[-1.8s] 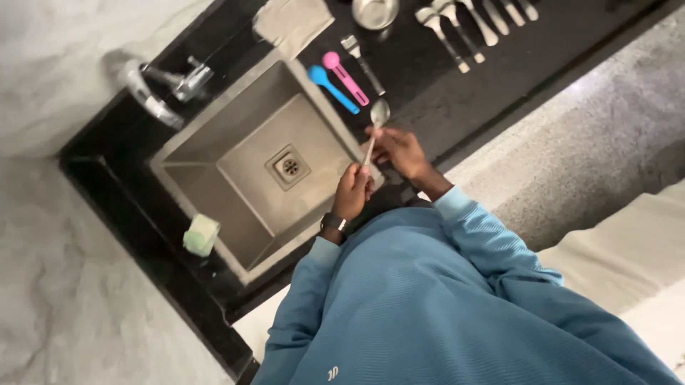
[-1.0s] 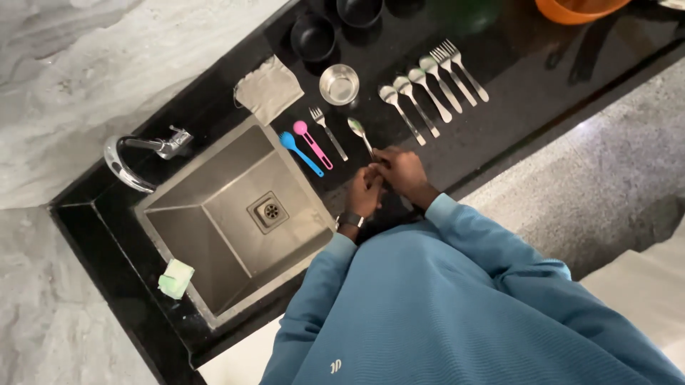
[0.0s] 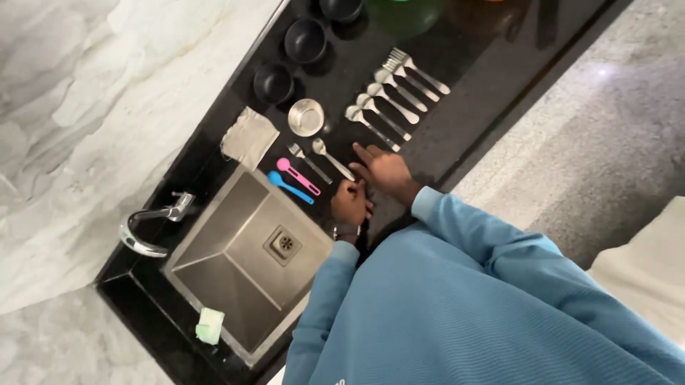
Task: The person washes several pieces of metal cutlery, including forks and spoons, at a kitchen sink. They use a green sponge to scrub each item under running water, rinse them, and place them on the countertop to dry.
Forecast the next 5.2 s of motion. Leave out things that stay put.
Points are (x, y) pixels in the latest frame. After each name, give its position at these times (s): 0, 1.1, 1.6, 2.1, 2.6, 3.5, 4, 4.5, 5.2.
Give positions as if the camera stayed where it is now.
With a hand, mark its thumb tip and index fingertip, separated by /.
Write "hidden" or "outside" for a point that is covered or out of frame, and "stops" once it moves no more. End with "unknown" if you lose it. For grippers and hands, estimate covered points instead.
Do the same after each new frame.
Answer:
steel spoon with square-ended handle: (374, 129) (374, 156) (365, 205) (281, 261) (263, 235) (253, 230) (258, 226) (248, 224) (278, 248)
chrome faucet handle: (184, 200) (184, 200) (184, 200) (184, 200) (192, 191) (202, 175) (192, 182) (171, 230) (171, 230)
left hand: (362, 182)/(361, 190) (377, 155)/(353, 152) (348, 219)/(350, 220) (243, 270)/(246, 268) (210, 240)/(216, 245) (204, 241)/(221, 246) (220, 236)/(222, 231) (224, 233)/(235, 233) (264, 267)/(273, 263)
right hand: (355, 167)/(357, 144) (382, 178)/(385, 170) (364, 218)/(370, 211) (268, 294)/(273, 289) (188, 219)/(164, 213) (191, 179)/(196, 178) (186, 182)/(190, 181) (208, 239)/(210, 237) (222, 261)/(222, 263)

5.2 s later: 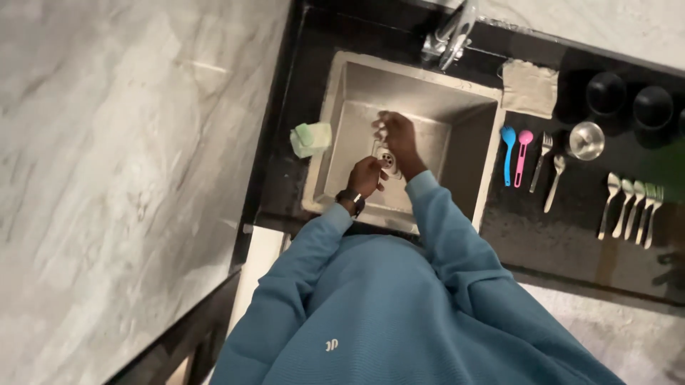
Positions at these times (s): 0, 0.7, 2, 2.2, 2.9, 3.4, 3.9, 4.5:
steel spoon with square-ended handle: (380, 158) (337, 193) (372, 187) (374, 186) (368, 184) (364, 189) (357, 199) (363, 190)
small green sponge: (304, 136) (288, 142) (383, 157) (394, 157) (387, 165) (387, 160) (304, 147) (290, 150)
left hand: (382, 159)/(387, 165) (342, 189)/(343, 180) (374, 192)/(378, 198) (374, 194)/(378, 200) (372, 183)/(379, 183) (369, 189)/(373, 185) (365, 186)/(354, 166) (365, 184)/(366, 203)
right hand: (386, 116)/(379, 116) (284, 146)/(290, 128) (382, 159)/(387, 146) (383, 160)/(387, 143) (377, 165)/(377, 161) (386, 154)/(383, 153) (308, 148)/(303, 138) (374, 156)/(362, 164)

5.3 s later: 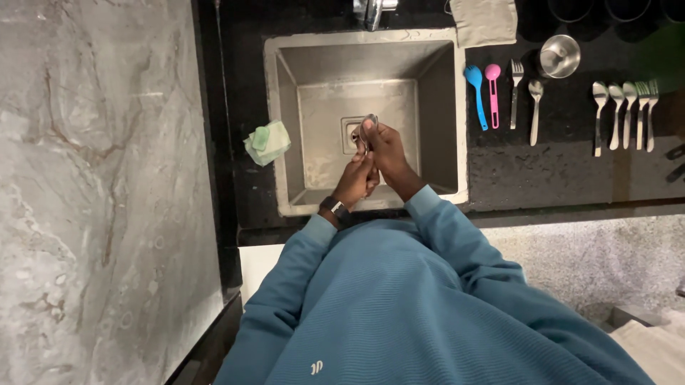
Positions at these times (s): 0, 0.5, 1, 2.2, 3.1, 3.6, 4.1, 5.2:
steel spoon with square-ended handle: (365, 151) (373, 145) (382, 153) (390, 162) (375, 152) (377, 156) (389, 156) (394, 171)
left hand: (369, 151)/(377, 167) (366, 154)/(370, 168) (382, 162)/(384, 174) (387, 118)/(384, 130) (351, 107)/(356, 121) (353, 103)/(358, 125) (385, 133)/(378, 130) (383, 136)/(384, 143)
right hand: (369, 122)/(359, 138) (378, 126)/(377, 111) (396, 113)/(375, 127) (392, 126)/(381, 136) (383, 158)/(376, 163) (378, 154)/(368, 156) (386, 147)/(378, 152) (387, 135)/(385, 134)

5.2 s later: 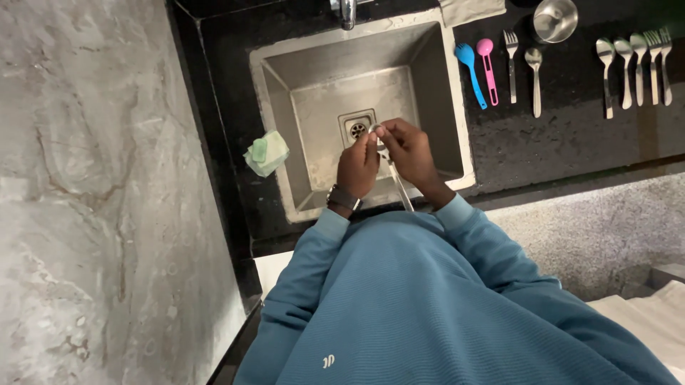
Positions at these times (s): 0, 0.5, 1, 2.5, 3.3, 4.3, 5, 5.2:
steel spoon with square-ended handle: (392, 169) (382, 169) (386, 146) (344, 96) (346, 99) (348, 89) (334, 76) (338, 78)
left hand: (375, 136)/(379, 141) (364, 136)/(373, 138) (375, 118)/(375, 120) (340, 68)/(343, 70) (339, 74)/(339, 72) (342, 64)/(346, 62) (336, 81)/(351, 92) (338, 81)/(352, 102)
right hand: (379, 134)/(377, 133) (374, 139)/(365, 136) (377, 126)/(367, 115) (352, 17)/outside (321, 47)/(328, 57) (339, 38)/(338, 38) (330, 39)/(338, 56) (344, 27)/(325, 41)

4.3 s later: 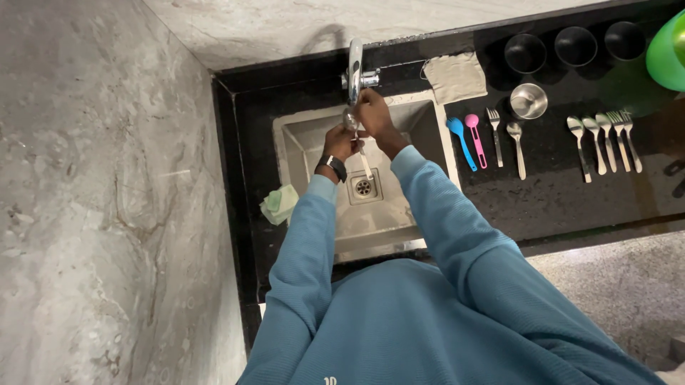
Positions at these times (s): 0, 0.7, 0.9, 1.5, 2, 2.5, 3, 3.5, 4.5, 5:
steel spoon with square-ended handle: (360, 145) (348, 136) (352, 138) (360, 147) (357, 145) (353, 137) (355, 128) (354, 137) (358, 160) (365, 168)
left hand: (355, 125)/(358, 124) (350, 139)/(363, 148) (352, 140)/(363, 156) (342, 118)/(334, 112) (347, 105)/(340, 106) (336, 94)/(329, 95) (354, 109)/(353, 113) (353, 118)/(349, 117) (346, 145)/(339, 162) (355, 152)/(343, 170)
right hand: (353, 105)/(352, 106) (345, 106)/(352, 119) (357, 98)/(341, 108) (349, 115)/(346, 108) (350, 105)/(347, 96) (358, 130)/(354, 139) (361, 128)/(354, 133) (358, 111)/(374, 68) (352, 158)/(347, 172) (361, 164)/(365, 186)

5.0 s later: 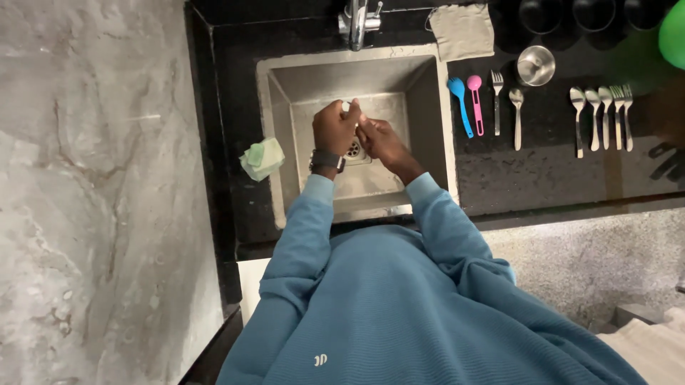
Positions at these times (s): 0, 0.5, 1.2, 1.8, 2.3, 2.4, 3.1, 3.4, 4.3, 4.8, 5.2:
steel spoon with square-ended handle: (361, 124) (334, 146) (418, 179) (495, 163) (472, 154) (474, 152) (492, 123) stops
steel spoon with square-ended handle: (578, 123) (578, 123) (578, 123) (578, 123) (578, 123) (578, 123) (578, 123) (585, 141) (587, 167) (586, 172) (568, 170)
left hand: (357, 101)/(343, 120) (315, 105)/(317, 120) (453, 133)/(438, 151) (533, 176)/(524, 169) (502, 165)/(497, 162) (508, 166)/(500, 162) (527, 161)/(538, 132) (547, 165)/(553, 130) (584, 147)/(581, 135) (582, 154)/(578, 139) (562, 157)/(556, 142)
right hand: (363, 114)/(365, 139) (370, 164)/(368, 181) (462, 199)/(462, 195) (537, 186)/(537, 183) (524, 183)/(529, 176) (526, 184)/(532, 176) (545, 172)/(576, 158) (560, 173)/(577, 164) (590, 173)/(596, 165) (590, 175)/(595, 168) (580, 176)/(588, 171)

